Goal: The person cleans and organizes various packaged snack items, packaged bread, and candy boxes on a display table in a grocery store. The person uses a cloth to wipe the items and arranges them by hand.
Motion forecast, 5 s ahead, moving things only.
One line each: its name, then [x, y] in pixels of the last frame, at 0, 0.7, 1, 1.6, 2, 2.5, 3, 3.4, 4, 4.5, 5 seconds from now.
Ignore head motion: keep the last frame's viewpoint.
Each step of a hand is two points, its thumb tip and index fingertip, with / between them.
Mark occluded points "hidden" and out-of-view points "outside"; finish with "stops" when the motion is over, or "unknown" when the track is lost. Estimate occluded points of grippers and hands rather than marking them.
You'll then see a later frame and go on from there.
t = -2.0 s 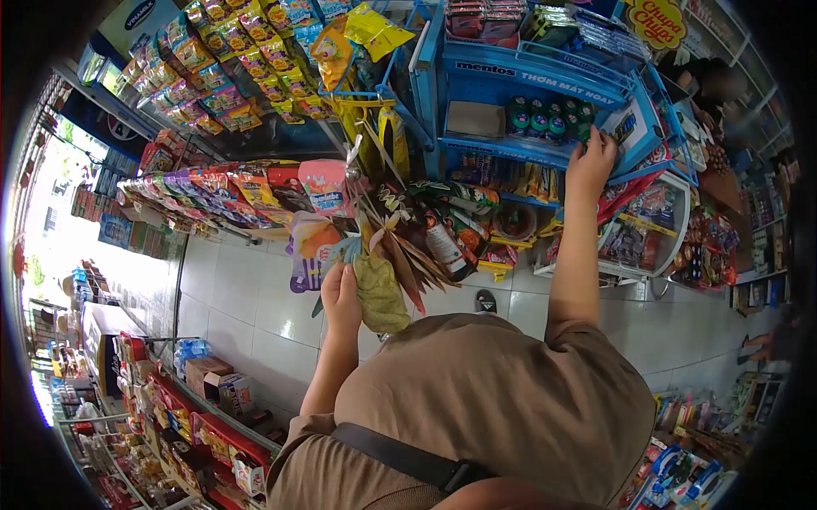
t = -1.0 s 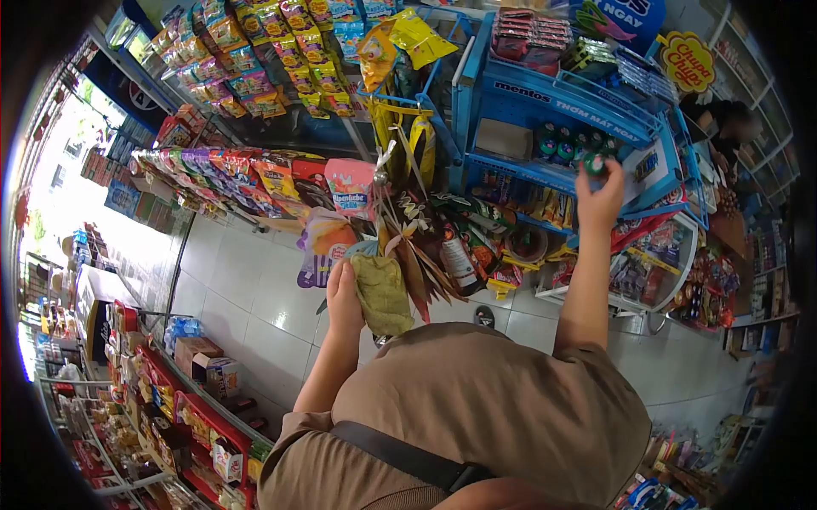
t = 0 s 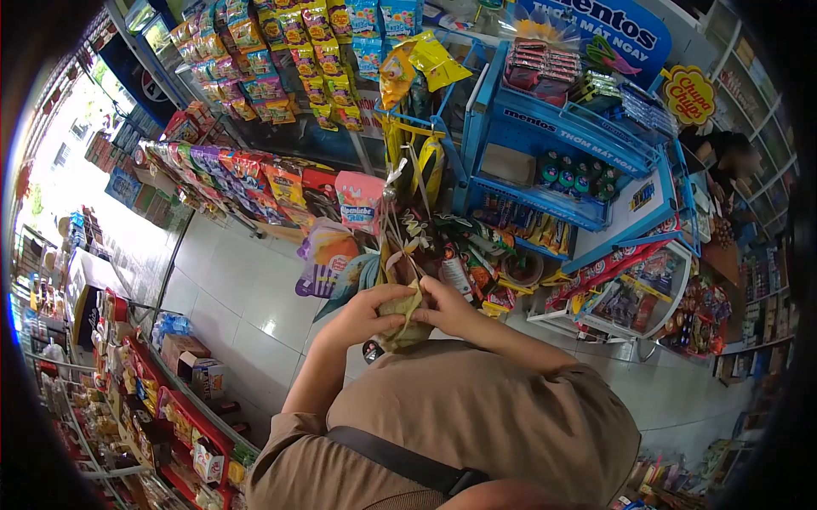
yellow-green cloth: [403, 321] [401, 311] [402, 317] [407, 311] [406, 322] [398, 301] [394, 309] [398, 332] [398, 328] [396, 336] [413, 309]
small green gum bottle: hidden hidden hidden hidden hidden [430, 285] [422, 294] [415, 302] [413, 308] stops
left hand: [403, 322]/[410, 290] [414, 319]/[409, 292] [420, 313]/[412, 280] [421, 312]/[411, 272] [403, 287]/[404, 281] [400, 287]/[392, 266] [406, 302]/[396, 276] [398, 288]/[403, 290] [408, 318]/[404, 295] [397, 285]/[400, 292] [417, 315]/[419, 291]
right hand: [409, 318]/[416, 298] [419, 310]/[412, 284] [418, 303]/[411, 282] [426, 286]/[429, 284] [408, 306]/[408, 276] [415, 294]/[429, 255] [419, 295]/[420, 270] [409, 320]/[412, 290] [409, 323]/[415, 299] [412, 328]/[415, 301] [427, 300]/[423, 286]

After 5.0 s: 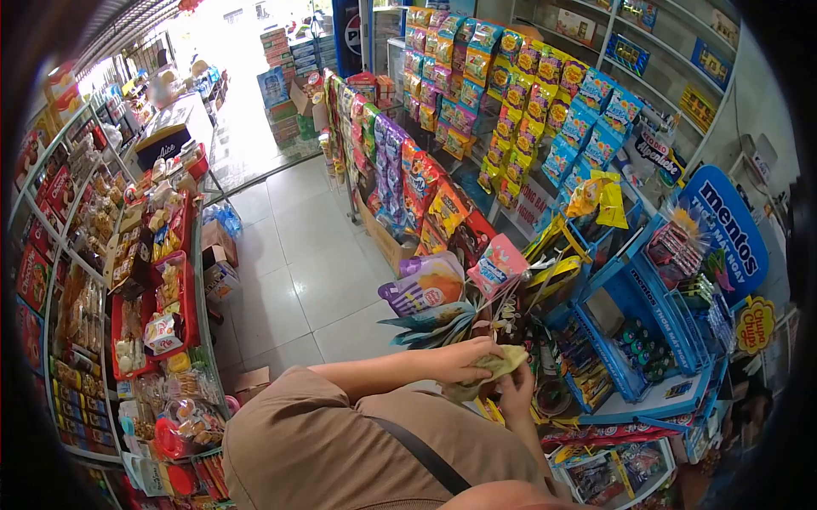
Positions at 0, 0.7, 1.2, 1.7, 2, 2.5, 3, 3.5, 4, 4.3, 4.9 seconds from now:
yellow-green cloth: [489, 368] [451, 378] [489, 371] [472, 396] [466, 385] [476, 367] [481, 362] [475, 350] [476, 353] [470, 352] [466, 349]
small green gum bottle: [481, 371] [481, 370] hidden hidden hidden hidden hidden [585, 362] [653, 372] [658, 362] hidden
left hand: [489, 374]/[503, 359] [484, 338]/[482, 349] [499, 377]/[503, 356] [498, 384]/[501, 366] [497, 359]/[490, 360] [499, 363]/[501, 349] [498, 362]/[498, 350] [466, 323]/[472, 316] [457, 314]/[473, 325] [444, 309]/[471, 317] [442, 308]/[469, 314]
right hand: [502, 369]/[503, 357] [473, 381]/[486, 363] [521, 357]/[498, 362] [515, 366]/[499, 364] [491, 371]/[493, 354] [479, 373]/[495, 349] [479, 379]/[489, 352] [582, 365]/[598, 351] [649, 376]/[660, 371] [652, 367]/[664, 359] [695, 321]/[702, 313]

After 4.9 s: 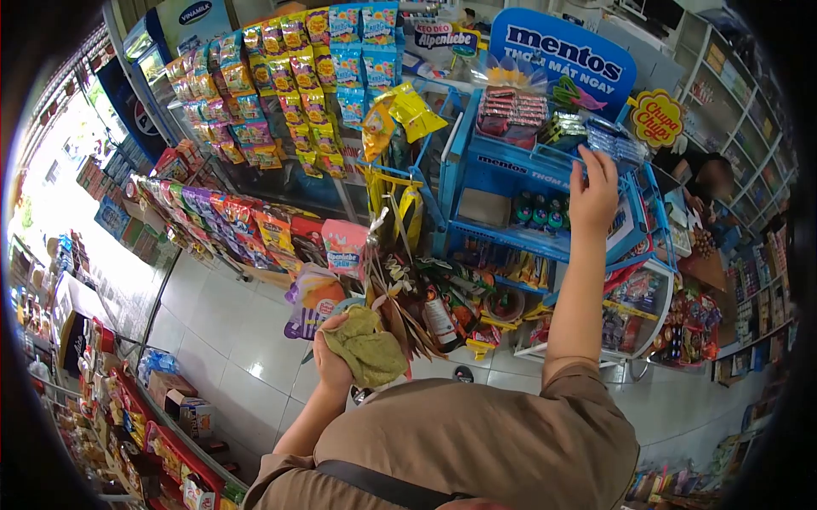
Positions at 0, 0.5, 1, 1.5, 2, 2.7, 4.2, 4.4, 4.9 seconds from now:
yellow-green cloth: [365, 347] [361, 351] [345, 342] [348, 359] [387, 374] [366, 419] [308, 469] [318, 471] [343, 438]
flat green gum pack: [568, 131] [566, 119] [462, 259] [355, 343] [386, 346] [361, 392] [301, 437] [311, 428] [363, 421]
left hand: [315, 329]/[343, 316] [315, 335]/[340, 323] [296, 336]/[317, 307] [360, 363]/[340, 321] [398, 369]/[367, 314] [350, 400]/[336, 389] [309, 455]/[288, 430] [324, 457]/[313, 434] [314, 426]/[314, 425]
right hand: [577, 164]/[580, 151] [574, 130]/[575, 122] [509, 236]/[507, 215] [358, 346]/[354, 333] [394, 335]/[391, 328] [382, 395]/[362, 379] [307, 446]/[286, 421] [319, 440]/[310, 413] [383, 435]/[379, 418]

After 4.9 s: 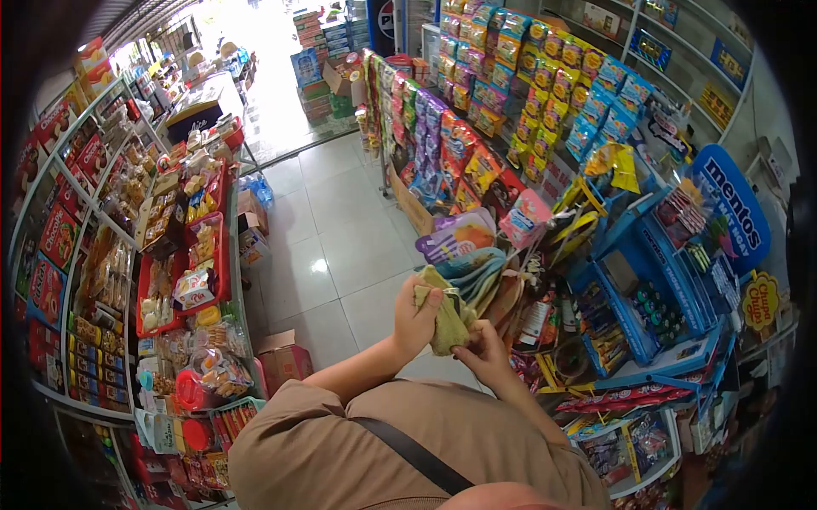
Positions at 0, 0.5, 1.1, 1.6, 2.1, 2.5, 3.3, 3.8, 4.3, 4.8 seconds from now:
yellow-green cloth: [444, 316] [529, 349] [503, 321] [493, 315] [480, 313] [480, 303] [482, 331] [488, 315] [484, 315] [467, 320]
flat green gum pack: [461, 321] [528, 326] [529, 318] [725, 247] [701, 252] hidden hidden hidden hidden hidden
flat green gum pack: hidden hidden hidden hidden hidden [702, 249] [501, 317] [519, 302] [505, 301] [489, 303]
left hand: [437, 290]/[433, 291] [528, 330]/[523, 308] [506, 295]/[497, 300] [494, 292]/[490, 294] [477, 289]/[476, 292] [466, 278]/[474, 282] [491, 333]/[508, 292] [502, 321]/[518, 279] [504, 302]/[511, 284] [481, 266]/[480, 265]
right hand: [455, 348]/[465, 334] [546, 339]/[552, 330] [550, 332]/[546, 322] [732, 272]/[737, 265] [701, 260]/[708, 251] [717, 259]/[725, 254] [502, 319]/[506, 311] [538, 292]/[536, 293] [514, 308]/[511, 299] [496, 332]/[488, 319]

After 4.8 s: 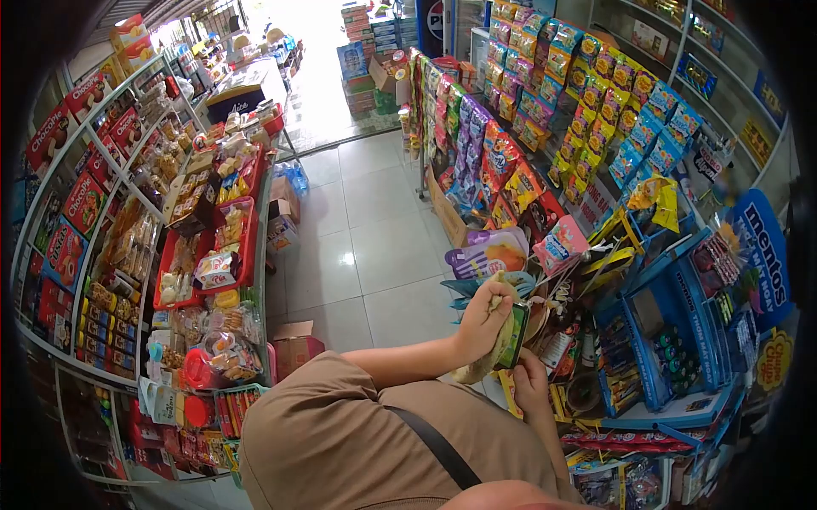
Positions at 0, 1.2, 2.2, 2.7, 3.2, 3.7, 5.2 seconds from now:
yellow-green cloth: [485, 351] [502, 366] [493, 349] [501, 344] [491, 369] [509, 363] [483, 342]
flat green gum pack: [511, 335] hidden [508, 332] [523, 331] [515, 365] [524, 352] [499, 340]
left hand: [509, 298]/[508, 295] [532, 340]/[536, 312] [506, 300]/[515, 285] [515, 320]/[517, 294] [516, 353]/[524, 342] [515, 363]/[529, 334] [505, 303]/[509, 291]
right hand: [513, 365]/[507, 350] [524, 351]/[531, 339] [503, 364]/[512, 345] [520, 354]/[520, 344] [499, 372]/[505, 355] [544, 344]/[536, 348] [494, 349]/[500, 340]

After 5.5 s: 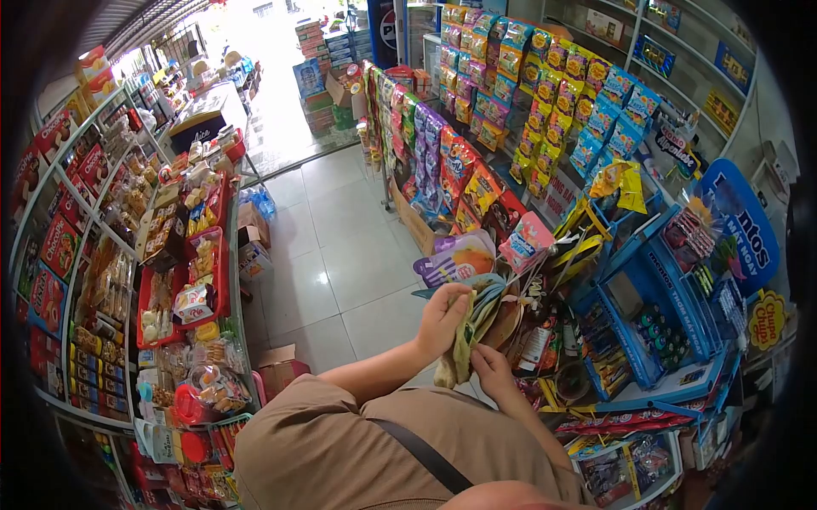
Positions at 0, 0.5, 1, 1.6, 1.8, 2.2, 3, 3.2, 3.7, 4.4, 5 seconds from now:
yellow-green cloth: [456, 347] [471, 358] [469, 362] [471, 336] [465, 343] [447, 352] [443, 347] [443, 353] [458, 353] [455, 342] [437, 367]
flat green gum pack: [467, 339] [481, 361] [481, 362] [491, 331] [506, 322] [493, 329] [477, 339] [474, 351] [478, 353] [473, 355] [481, 356]
left hand: [463, 299]/[467, 291] [480, 336]/[489, 323] [483, 341]/[491, 327] [466, 309]/[470, 297] [470, 313]/[471, 300] [476, 322]/[476, 326] [462, 319]/[463, 314] [471, 328]/[470, 324] [480, 333]/[483, 323] [479, 335]/[479, 325] [488, 340]/[490, 350]
right hand: [469, 354]/[465, 353] [468, 354]/[459, 351] [466, 356]/[458, 350] [504, 336]/[498, 333] [514, 336]/[511, 331] [507, 338]/[511, 329] [482, 353]/[492, 344] [475, 360]/[481, 351] [477, 361]/[485, 350] [474, 363]/[480, 349] [505, 347]/[504, 329]

